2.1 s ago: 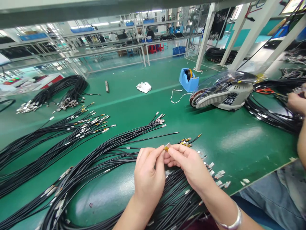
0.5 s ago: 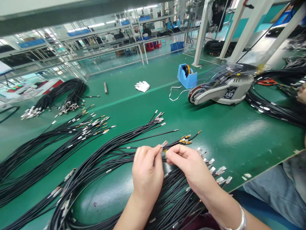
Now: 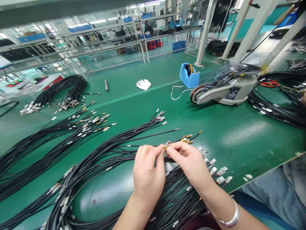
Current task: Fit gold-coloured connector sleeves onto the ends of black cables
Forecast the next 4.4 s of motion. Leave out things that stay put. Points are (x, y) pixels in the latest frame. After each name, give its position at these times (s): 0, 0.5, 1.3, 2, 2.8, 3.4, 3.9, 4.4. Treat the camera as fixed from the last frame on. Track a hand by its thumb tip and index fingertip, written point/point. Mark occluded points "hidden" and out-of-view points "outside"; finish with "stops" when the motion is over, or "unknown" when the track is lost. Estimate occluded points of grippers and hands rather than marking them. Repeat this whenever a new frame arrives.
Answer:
black cable with metal connector: (168, 143) (168, 144) (168, 144) (167, 142) (164, 141) (163, 142) (161, 141) (158, 144)
gold tape sleeve: (166, 147) (166, 147) (165, 147) (165, 146) (162, 145) (160, 145) (158, 144) (155, 148)
left hand: (163, 152)/(165, 147) (162, 154)/(165, 149) (161, 153)/(165, 147) (162, 151)/(163, 148) (163, 148)/(161, 150) (159, 148)/(158, 150) (159, 147)/(158, 150) (157, 149)/(156, 158)
right hand: (167, 149)/(168, 152) (167, 147)/(167, 152) (166, 148)/(165, 150) (167, 148)/(167, 151) (165, 149)/(164, 151) (164, 147)/(162, 149) (161, 145)/(160, 146) (159, 147)/(159, 149)

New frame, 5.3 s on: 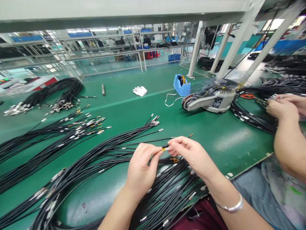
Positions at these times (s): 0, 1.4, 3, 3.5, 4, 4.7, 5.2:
right hand: (172, 143)/(169, 146) (194, 161)/(189, 161) (218, 84)/(215, 87) (227, 75)/(223, 79) (179, 145)/(178, 149) (174, 145)/(172, 149) (174, 147)/(173, 150)

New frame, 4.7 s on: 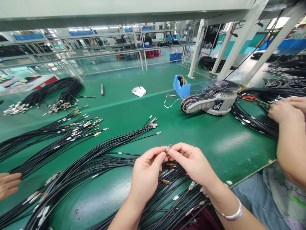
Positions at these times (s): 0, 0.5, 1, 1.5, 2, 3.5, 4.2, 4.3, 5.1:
gold tape sleeve: (168, 151) (170, 151) (168, 151) (168, 151) (168, 151) (164, 149) (162, 148) stops
left hand: (166, 154)/(168, 150) (166, 154)/(168, 150) (166, 155)/(169, 150) (166, 156)/(171, 150) (165, 156)/(170, 150) (161, 151)/(161, 149) (162, 150)/(160, 154) (162, 150)/(160, 154) (160, 150)/(161, 158)
right hand: (170, 152)/(168, 156) (170, 154)/(169, 157) (169, 152)/(169, 156) (168, 154)/(170, 157) (168, 153)/(170, 157) (172, 145)/(168, 149) (166, 150)/(165, 153) (166, 150)/(165, 153) (164, 150)/(162, 153)

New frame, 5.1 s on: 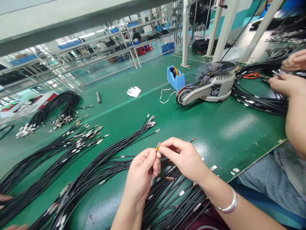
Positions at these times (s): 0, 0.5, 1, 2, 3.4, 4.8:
black cable with metal connector: (159, 145) (154, 153) (172, 149) (174, 148) (173, 150) hidden
gold tape sleeve: (157, 149) (153, 157) (168, 151) (172, 149) (174, 149) hidden
left hand: (156, 150)/(159, 158) (153, 160)/(152, 170) (164, 157)/(167, 159) (167, 162)/(178, 155) (169, 158)/(169, 145) (161, 151)/(163, 143)
right hand: (160, 149)/(159, 152) (156, 158)/(156, 157) (179, 144)/(176, 144) (176, 148)/(175, 145) (175, 144)/(178, 150) (182, 147)/(182, 153)

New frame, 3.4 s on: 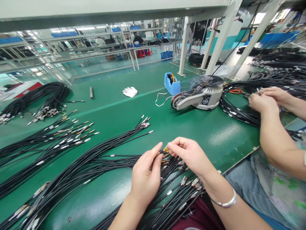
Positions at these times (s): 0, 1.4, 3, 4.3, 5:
black cable with metal connector: hidden hidden (144, 138) (146, 146) (146, 145)
gold tape sleeve: hidden hidden (205, 88) (143, 149) (144, 148)
left hand: (160, 158)/(162, 145) (153, 152)/(156, 144) (141, 144)/(142, 140) (141, 155)/(144, 148) (141, 155)/(144, 148)
right hand: (168, 144)/(170, 151) (174, 148)/(173, 154) (209, 85)/(208, 88) (143, 149)/(144, 154) (143, 148)/(144, 153)

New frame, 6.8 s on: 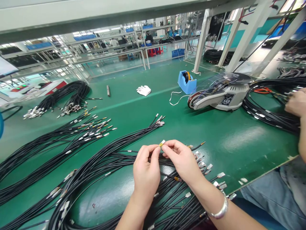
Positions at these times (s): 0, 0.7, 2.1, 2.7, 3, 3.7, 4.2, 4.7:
black cable with metal connector: (163, 142) (161, 143) (171, 149) (175, 149) (176, 146) hidden hidden hidden
gold tape sleeve: (161, 145) (159, 146) (169, 149) hidden hidden hidden hidden hidden
U-shaped bundle of black cables: (76, 182) (76, 182) (76, 182) (76, 182) (76, 182) (76, 182) (71, 208) (74, 197)
left hand: (159, 149)/(161, 150) (157, 148)/(159, 154) (166, 152)/(167, 148) (170, 151)/(173, 148) (174, 150)/(173, 149) (176, 153)/(176, 148) (130, 217)/(138, 200) (161, 151)/(159, 144)
right hand: (162, 146)/(162, 147) (161, 146)/(160, 147) (173, 147)/(172, 151) (178, 146)/(179, 152) (252, 198)/(245, 199) outside (207, 226)/(194, 218) (198, 224)/(182, 202)

